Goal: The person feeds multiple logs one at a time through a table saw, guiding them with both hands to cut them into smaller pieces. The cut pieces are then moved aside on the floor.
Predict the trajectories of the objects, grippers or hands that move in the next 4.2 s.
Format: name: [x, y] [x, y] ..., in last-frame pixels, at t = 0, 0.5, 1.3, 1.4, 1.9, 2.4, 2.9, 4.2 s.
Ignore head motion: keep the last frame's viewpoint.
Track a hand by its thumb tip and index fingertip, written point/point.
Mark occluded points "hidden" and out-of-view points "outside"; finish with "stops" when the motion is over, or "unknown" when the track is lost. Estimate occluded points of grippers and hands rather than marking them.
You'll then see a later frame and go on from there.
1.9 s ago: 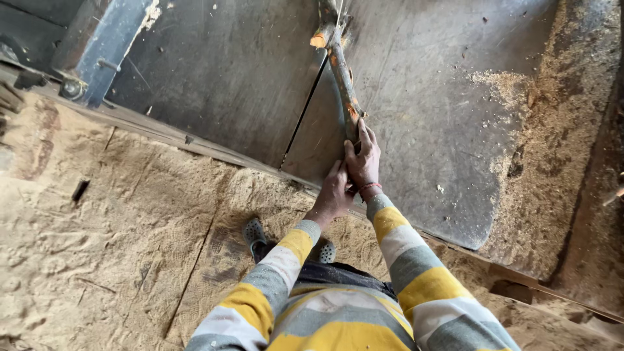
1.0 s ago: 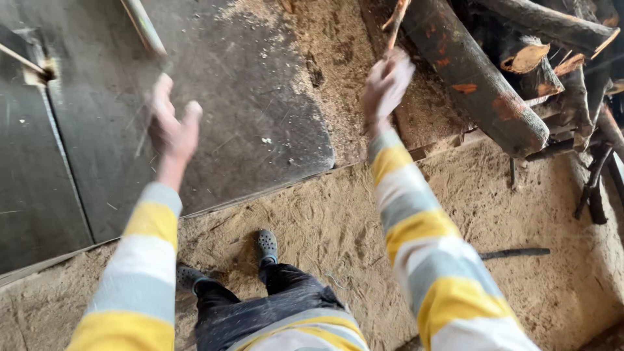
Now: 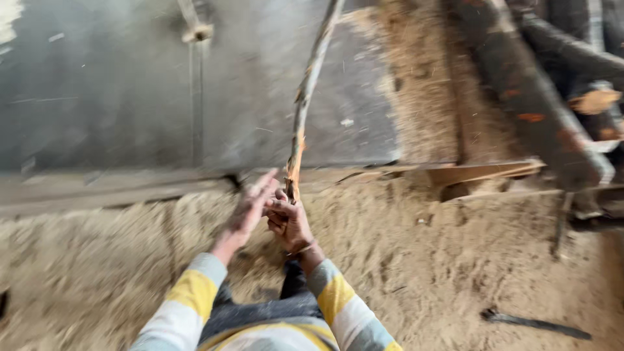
thin curved stick with peeled orange end: [307, 88] [191, 126] [161, 107] [160, 105] [168, 67] hidden hidden hidden
dark knobby branch: [573, 53] [573, 53] [573, 53] [573, 53] [572, 66] [571, 78] [569, 90] [266, 206]
left hand: [275, 193]/[274, 176] [189, 231]/[182, 209] [178, 168]/[185, 175] [177, 179]/[179, 185] [214, 139]/[212, 142] [364, 236]/[364, 232] [379, 234]/[376, 233] [269, 237]/[279, 227]
right hand: [276, 202]/[282, 203] [187, 223]/[169, 232] [177, 194]/[176, 205] [191, 230]/[190, 230] [407, 233]/[404, 232] [583, 128]/[613, 110] [527, 129]/[539, 125] [243, 281]/[285, 229]

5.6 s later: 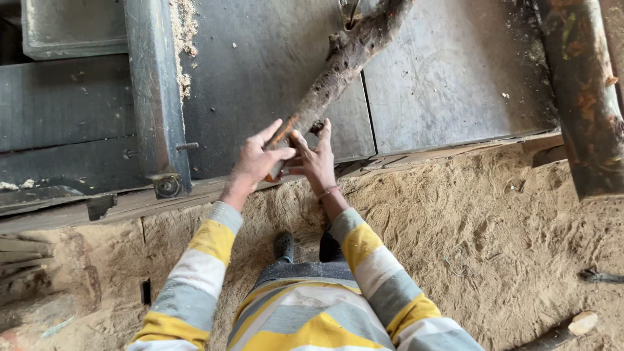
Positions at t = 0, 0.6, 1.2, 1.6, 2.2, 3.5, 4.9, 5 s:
dark knobby branch: [336, 76] [312, 53] hidden hidden hidden hidden hidden hidden
long thick log with orange patches: [580, 83] [580, 83] [580, 83] [580, 83] [517, 97] [369, 134] [417, 122] [428, 127]
left hand: [292, 154]/[278, 122] [278, 113]/[262, 87] [264, 36]/[231, 28] [413, 158]/[409, 154] [568, 230]/[537, 222] [322, 247]/[311, 223] [324, 274]/[319, 221] [308, 260]/[310, 208]
right hand: [295, 135]/[333, 120] [284, 94]/[318, 86] [409, 152]/[405, 144] [589, 159]/[610, 151] [545, 206]/[520, 205] [378, 209]/[366, 200] [337, 240]/[332, 225] [333, 224]/[332, 213]

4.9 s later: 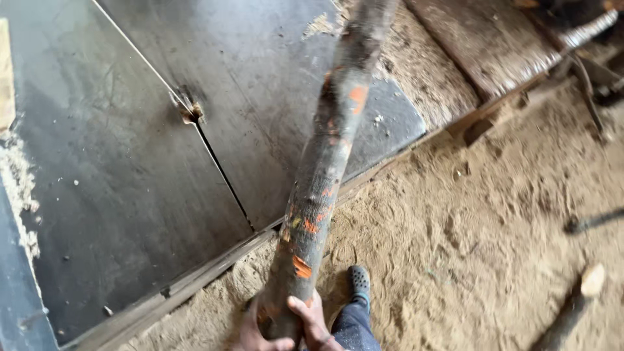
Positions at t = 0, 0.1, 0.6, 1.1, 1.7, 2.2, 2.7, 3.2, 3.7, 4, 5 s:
long thick log with orange patches: [331, 146] [342, 148] [353, 132] [371, 131] [448, 67] [448, 72] [442, 46] [399, 95] [373, 57] [380, 38] [382, 27]
left hand: [292, 337]/[275, 279] [272, 330]/[263, 269] [253, 222]/[227, 165] [310, 185]/[283, 140] [392, 129]/[377, 82] [383, 147]/[373, 101] [377, 120]/[373, 63] [344, 90]/[315, 157] [299, 60]/[281, 124] [280, 66]/[264, 133] unknown
right hand: [293, 297]/[291, 276] [282, 284]/[285, 266] [264, 207]/[266, 203] [444, 165]/[444, 159] [608, 37]/[596, 41] [554, 22]/outside [491, 57]/[470, 3] [474, 60]/[441, 17] [464, 42]/outside [453, 32]/outside [424, 42]/outside

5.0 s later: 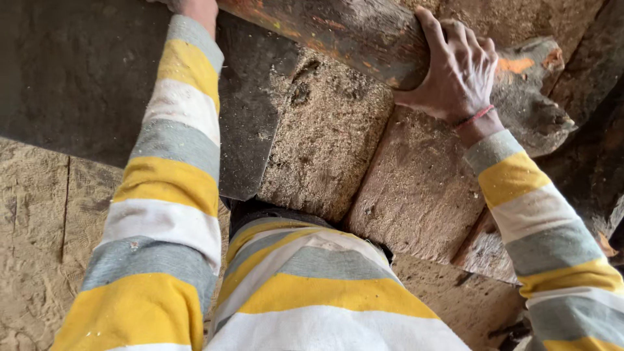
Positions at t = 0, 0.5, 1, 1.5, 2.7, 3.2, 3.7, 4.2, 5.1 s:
long thick log with orange patches: [341, 29] [353, 11] [261, 129] [187, 136] [57, 211] [197, 255] [168, 201] [145, 193] [149, 163]
right hand: [394, 93]/[422, 11] [389, 64]/outside [300, 180]/[329, 145] [181, 255]/[184, 236] [86, 348]/[59, 332] [14, 272]/[32, 263] outside [319, 303]/[352, 280] [343, 234]/[356, 178]

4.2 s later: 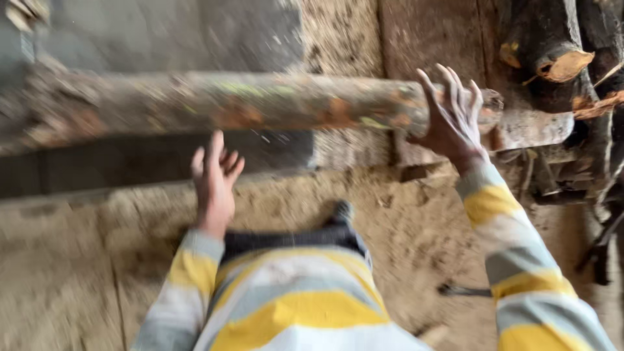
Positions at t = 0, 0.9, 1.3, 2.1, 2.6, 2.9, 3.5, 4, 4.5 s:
long thick log with orange patches: [244, 100] [245, 53] [242, 52] [260, 30] [234, 27] [226, 27] [293, 35] [304, 19] [293, 14]
left hand: [216, 140]/[208, 141] [207, 37]/[193, 58] [201, 37]/[189, 69] [191, 13]/[168, 46] [178, 39]/[169, 46] outside [199, 43]/[169, 82] [200, 18]/[171, 63] [199, 9]/[163, 55]
right hand: [408, 139]/[423, 76] [397, 66]/outside [389, 52]/outside [390, 49]/outside [388, 49]/outside [375, 45]/outside [397, 48]/outside [391, 39]/outside [392, 34]/outside

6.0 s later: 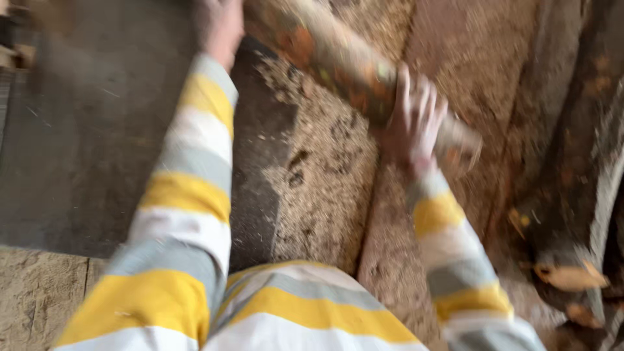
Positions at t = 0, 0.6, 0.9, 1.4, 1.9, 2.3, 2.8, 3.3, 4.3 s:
long thick log with orange patches: [327, 54] [229, 111] [201, 133] [154, 215] [65, 279] [5, 334] outside outside [20, 255]
left hand: outside [278, 200]/[262, 171] [240, 252]/[244, 247] [139, 335]/[174, 307] outside outside outside outside [12, 345]/[64, 337]
right hand: [373, 123]/[406, 61] [282, 220]/[305, 177] [240, 273]/[254, 235] [174, 301]/[188, 272] outside/[83, 335] outside outside outside/[42, 334] outside/[49, 323]

